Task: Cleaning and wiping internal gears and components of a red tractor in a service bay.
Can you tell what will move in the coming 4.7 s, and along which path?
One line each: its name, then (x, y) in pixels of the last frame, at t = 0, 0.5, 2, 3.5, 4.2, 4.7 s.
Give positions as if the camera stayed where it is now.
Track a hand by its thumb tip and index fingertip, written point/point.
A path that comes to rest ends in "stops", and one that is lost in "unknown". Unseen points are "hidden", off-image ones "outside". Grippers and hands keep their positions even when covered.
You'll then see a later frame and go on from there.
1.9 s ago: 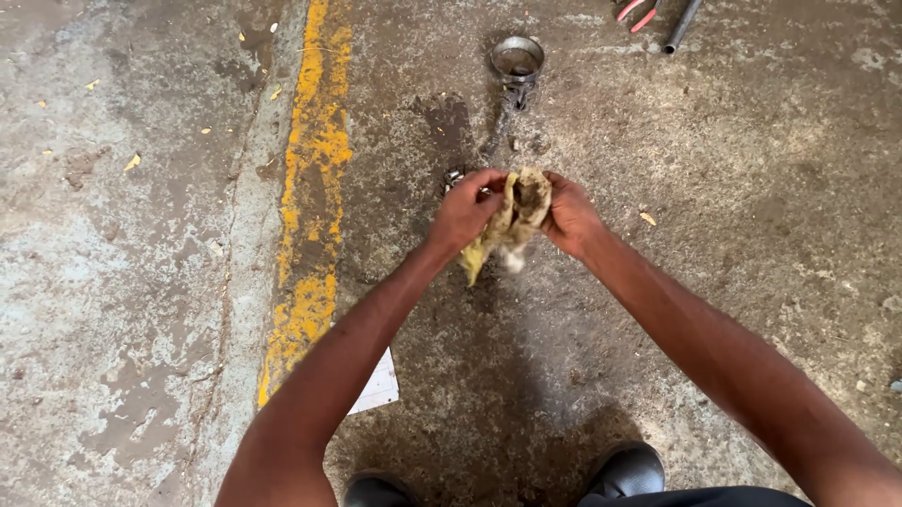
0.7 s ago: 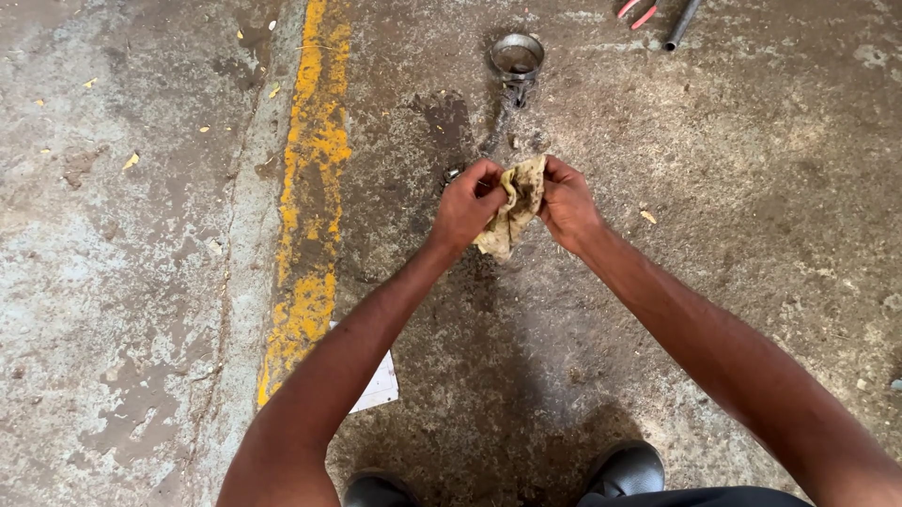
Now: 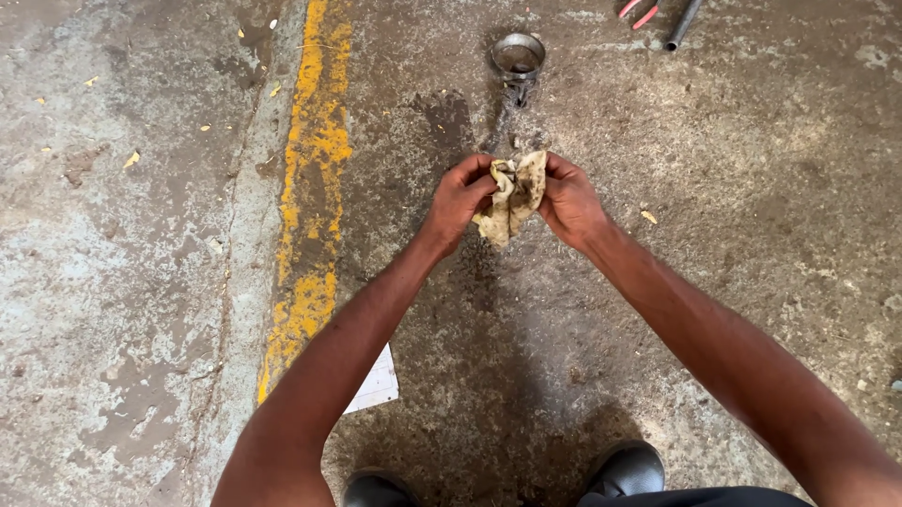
dirty yellowish rag: (513, 194) (504, 200) (507, 213) (525, 172) (513, 92) hidden
left hand: (498, 180)/(502, 173) (485, 175)/(492, 168) (505, 179)/(499, 182) (487, 203)/(494, 195) (496, 74)/(494, 66) unknown
right hand: (531, 181)/(520, 162) (524, 178)/(512, 162) (523, 176)/(507, 176) (568, 111)/(556, 101) (538, 96)/(522, 95) unknown

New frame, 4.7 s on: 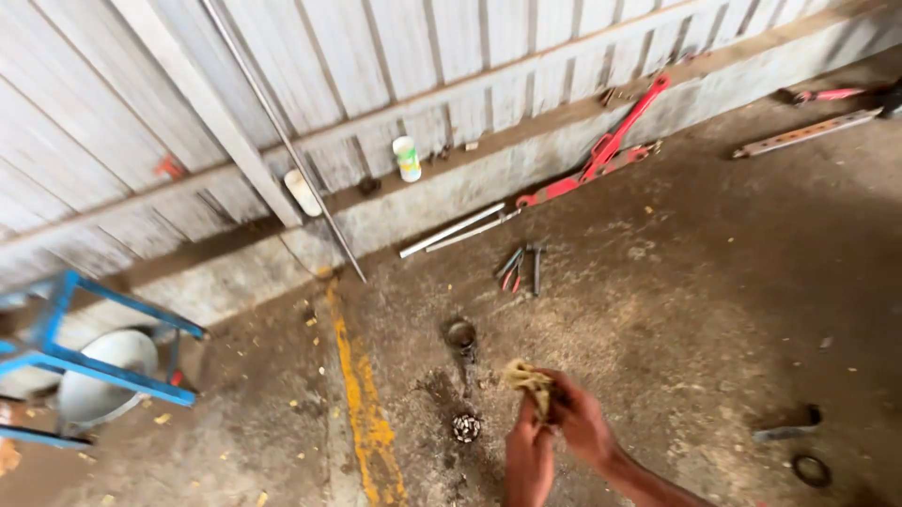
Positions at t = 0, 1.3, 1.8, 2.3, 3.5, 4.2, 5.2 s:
dirty yellowish rag: (531, 386) outside outside outside outside hidden outside
left hand: (546, 415)/(535, 385) outside outside outside outside outside outside
right hand: (546, 397)/(535, 377) outside outside outside outside outside outside

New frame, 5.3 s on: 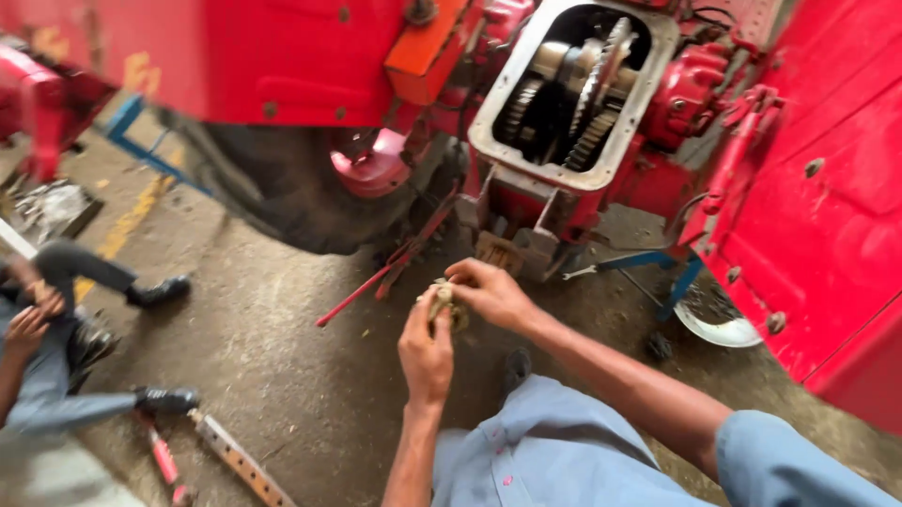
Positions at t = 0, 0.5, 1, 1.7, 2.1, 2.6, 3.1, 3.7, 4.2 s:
dirty yellowish rag: (445, 303) (478, 211) (520, 27) (610, 10) stops
left hand: (444, 311)/(438, 290) (470, 192)/(475, 186) (517, 37)/(523, 20) (609, 19)/(611, 3) (609, 16)/(612, 4) (605, 14)/(608, 6) (605, 15)/(608, 7) (606, 13)/(609, 4) (622, 36)/(614, 8)
right hand: (453, 285)/(449, 275) (488, 196)/(486, 191) (568, 116)/(564, 119) (628, 54)/(632, 43) (628, 53)/(632, 45) (633, 47)/(632, 42) (632, 39)/(630, 39) (635, 36)/(635, 32) (638, 33)/(639, 31)

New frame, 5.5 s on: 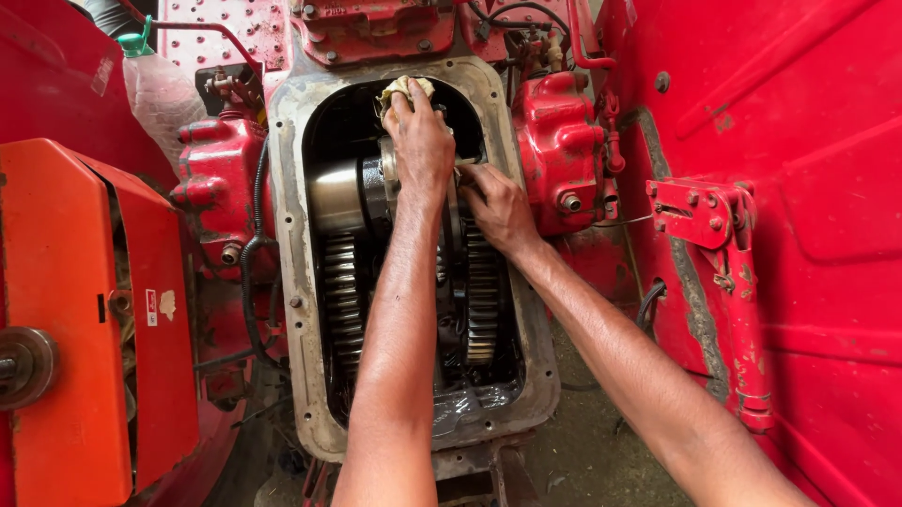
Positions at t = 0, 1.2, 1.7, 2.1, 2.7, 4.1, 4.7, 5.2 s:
dirty yellowish rag: (406, 92) (405, 93) (405, 91) (406, 93) (277, 175) (266, 185) stops
left hand: (438, 116)/(409, 80) (437, 116)/(412, 82) (439, 111)/(407, 77) (437, 111)/(408, 80) (279, 199)/(271, 168) (284, 209)/(283, 178) stops
right hand: (467, 187)/(461, 166) (464, 212)/(462, 217) (472, 143)/(468, 137) (455, 139)/(450, 135) (381, 185)/(387, 171) (385, 221)/(378, 209) (395, 253)/(391, 244) (392, 250)/(391, 240)

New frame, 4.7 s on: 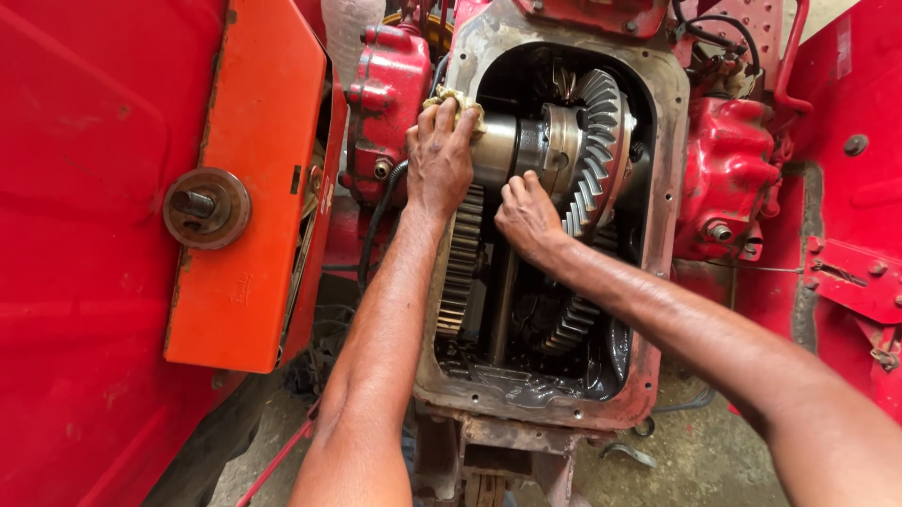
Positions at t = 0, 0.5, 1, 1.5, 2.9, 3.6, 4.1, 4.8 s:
dirty yellowish rag: (455, 110) (455, 109) (454, 105) (457, 106) (470, 96) outside outside outside
left hand: (461, 137)/(474, 108) (463, 137)/(474, 108) (461, 138)/(471, 106) (465, 137)/(476, 107) (477, 121)/(484, 100) outside outside unknown
right hand: (523, 219)/(522, 208) (518, 214)/(522, 205) (544, 102)/(545, 99) (541, 112)/(539, 104) (539, 386)/(531, 367) outside outside outside

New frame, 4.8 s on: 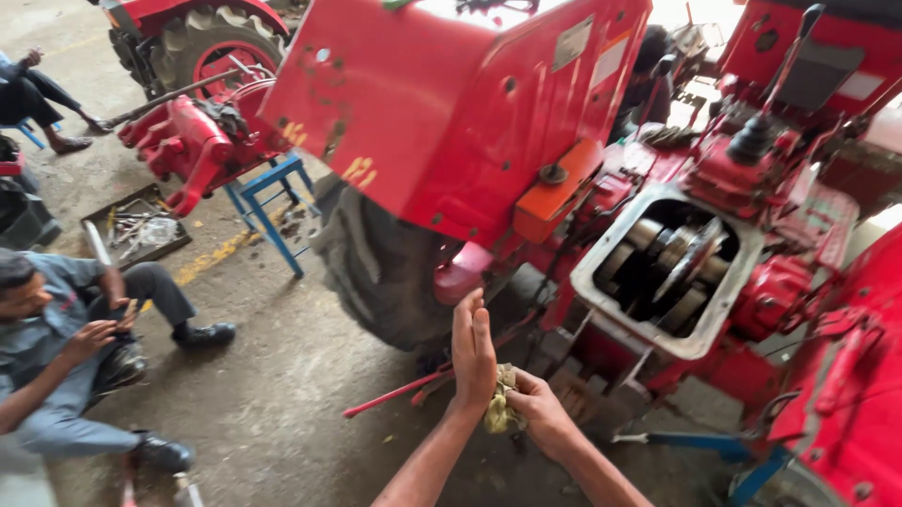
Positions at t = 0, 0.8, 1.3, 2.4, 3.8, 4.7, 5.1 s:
dirty yellowish rag: (503, 400) (379, 380) (364, 340) (392, 297) (421, 305) (208, 247) (141, 253)
left hand: (481, 315)/(482, 295) (350, 424)/(348, 374) (310, 307)/(301, 288) (385, 298)/(395, 292) (395, 325)/(404, 309) (196, 249)/(209, 241) (129, 252)/(141, 244)
right hand: (498, 391)/(485, 376) (394, 375)/(387, 358) (366, 327)/(357, 317) (391, 288)/(400, 286) (432, 298)/(436, 291) (403, 10)/outside (299, 33)/(294, 23)

